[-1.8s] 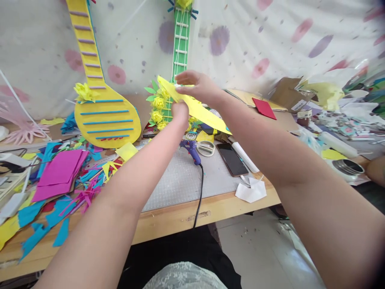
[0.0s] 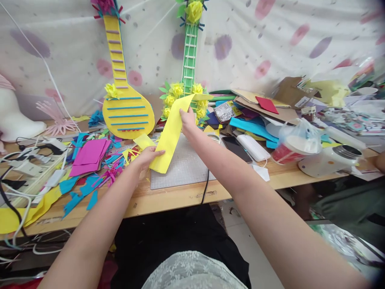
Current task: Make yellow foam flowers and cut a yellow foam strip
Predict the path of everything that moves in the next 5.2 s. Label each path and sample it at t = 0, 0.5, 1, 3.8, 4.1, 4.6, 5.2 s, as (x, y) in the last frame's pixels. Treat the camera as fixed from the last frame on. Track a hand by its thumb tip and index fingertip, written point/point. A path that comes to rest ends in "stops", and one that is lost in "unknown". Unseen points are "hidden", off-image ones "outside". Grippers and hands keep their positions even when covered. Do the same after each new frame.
long yellow foam strip: (176, 119) (168, 115) (174, 105) (169, 81) (172, 111) (176, 120) (179, 124)
left hand: (168, 154)/(168, 151) (155, 159)/(160, 158) unknown
right hand: (180, 109)/(181, 105) (188, 86)/(184, 88) (186, 88)/(189, 90) (161, 86)/(158, 85) (171, 101)/(171, 101) (180, 111)/(180, 109) (210, 140)/(211, 139)

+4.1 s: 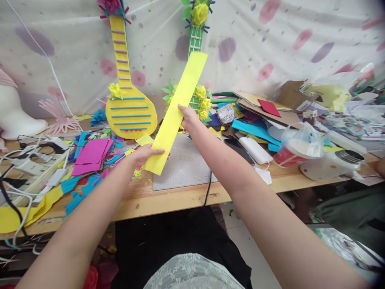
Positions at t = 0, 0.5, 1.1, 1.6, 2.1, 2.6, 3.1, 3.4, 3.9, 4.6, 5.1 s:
long yellow foam strip: (177, 112) (180, 121) (182, 125) (181, 125) (180, 125) (179, 124) (179, 125) (180, 126) (180, 126) (178, 129) (180, 131)
purple hot glue gun: (201, 140) (201, 140) (201, 140) (201, 138) (220, 127) (218, 127) (220, 134) (221, 137) stops
white-handled scissors: hidden hidden (209, 139) (209, 139) (209, 139) (209, 139) (209, 139) (206, 143) (204, 143) (200, 152) (192, 154)
left hand: (167, 152)/(168, 150) (171, 156)/(170, 155) (172, 158)/(168, 156) (172, 157)/(169, 157) (172, 156)/(169, 156) (172, 158)/(169, 156) (172, 156)/(169, 156) (172, 158)/(169, 156) (170, 157)/(169, 155) (171, 154)/(171, 154) (172, 154)/(173, 155)
right hand: (176, 103)/(176, 102) (184, 112)/(185, 110) (213, 142)/(214, 141) (198, 147)/(200, 145) (220, 137)/(222, 137) (215, 136)/(217, 135) (217, 143)/(221, 140) (207, 149)/(208, 147) (201, 143)/(203, 139) (196, 157)/(197, 161) (189, 154)/(191, 163)

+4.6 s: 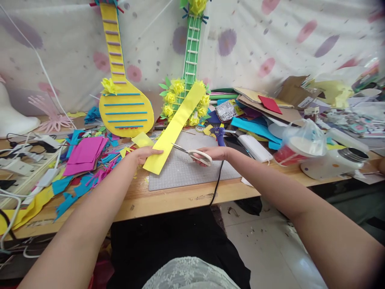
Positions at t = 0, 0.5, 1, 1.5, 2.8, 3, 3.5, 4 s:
white-handled scissors: (192, 153) (185, 155) (187, 153) (187, 153) (186, 153) (186, 153) (182, 151) (182, 150)
right hand: (193, 157)/(195, 160) (186, 153)/(188, 162) (187, 152)/(190, 161) (187, 153)/(190, 161) (185, 160)/(190, 158) (186, 158)/(190, 159) (181, 154)/(187, 158) (180, 152)/(187, 157)

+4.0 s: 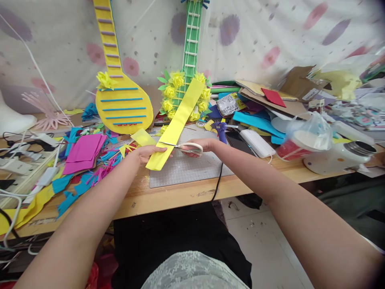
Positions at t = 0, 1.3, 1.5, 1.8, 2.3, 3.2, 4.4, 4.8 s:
long yellow foam strip: (177, 124) (183, 116) (183, 116) (185, 114) (184, 114) (184, 118) stops
small yellow foam rectangle: hidden (152, 148) (157, 144) (171, 141) (172, 139) (172, 146) (176, 150) (177, 151)
white-handled scissors: (182, 147) (203, 144) (204, 145) (210, 148) stops
left hand: (168, 150)/(171, 150) (155, 139)/(158, 139) (161, 135)/(162, 134) (176, 132)/(174, 130) (173, 133)/(170, 134) (173, 143)/(171, 139) (169, 151)/(175, 148) (175, 151)/(179, 147)
right hand: (180, 149)/(187, 154) (208, 149)/(211, 142) (204, 146)/(204, 142) (177, 137)/(183, 130) (181, 135)/(186, 132) (177, 143)/(184, 138) (182, 148)/(185, 139) (182, 148)/(185, 139)

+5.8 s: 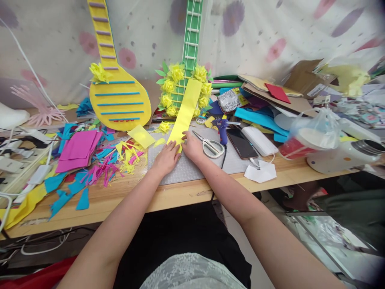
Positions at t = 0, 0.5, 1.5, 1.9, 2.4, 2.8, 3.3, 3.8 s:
white-handled scissors: (209, 145) (209, 145) (209, 145) (206, 143) (205, 140) (207, 142) (205, 137) (203, 137)
left hand: (180, 154)/(179, 146) (180, 154)/(180, 148) (183, 148)/(180, 138) (183, 148)/(182, 140) (183, 148)/(182, 140) (183, 148)/(182, 140) stops
right hand: (184, 143)/(182, 134) (184, 143)/(179, 136) (184, 143)/(181, 135) (207, 147)/(210, 142) (204, 144)/(208, 147) (204, 145)/(209, 152) (200, 141)/(205, 146) (200, 141)/(204, 146)

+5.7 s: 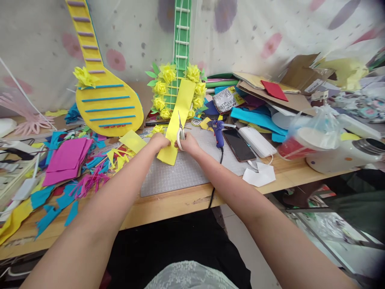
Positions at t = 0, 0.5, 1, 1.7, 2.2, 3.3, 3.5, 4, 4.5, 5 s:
white-handled scissors: hidden (194, 135) (188, 133) (190, 129) (201, 146) (194, 143) (193, 142) stops

